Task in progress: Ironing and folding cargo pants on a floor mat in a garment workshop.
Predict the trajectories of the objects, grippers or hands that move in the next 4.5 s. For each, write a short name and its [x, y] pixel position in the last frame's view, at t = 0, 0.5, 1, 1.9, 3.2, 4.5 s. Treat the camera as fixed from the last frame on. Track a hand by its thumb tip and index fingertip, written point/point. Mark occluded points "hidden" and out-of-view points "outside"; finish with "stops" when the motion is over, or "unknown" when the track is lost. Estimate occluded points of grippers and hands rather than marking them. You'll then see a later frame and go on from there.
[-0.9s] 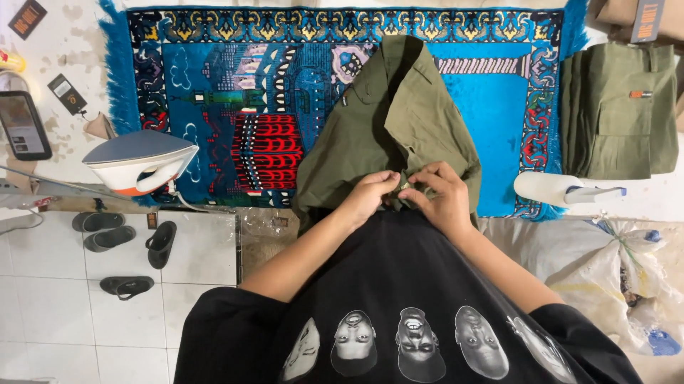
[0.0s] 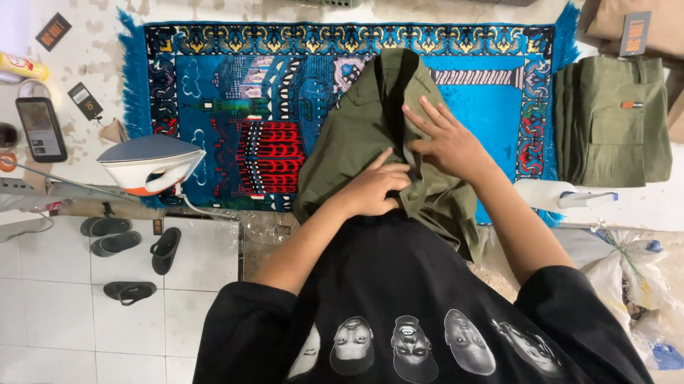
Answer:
olive green cargo shorts: [385, 144] [392, 170] [383, 120] [371, 128] [366, 140] [377, 137]
left hand: [399, 204]/[405, 192] [380, 139]/[355, 126] [288, 12]/outside [266, 196]/[241, 173] [400, 263]/[384, 239] [396, 210]/[382, 190]
right hand: [424, 154]/[410, 145] [470, 179]/[487, 168] unknown

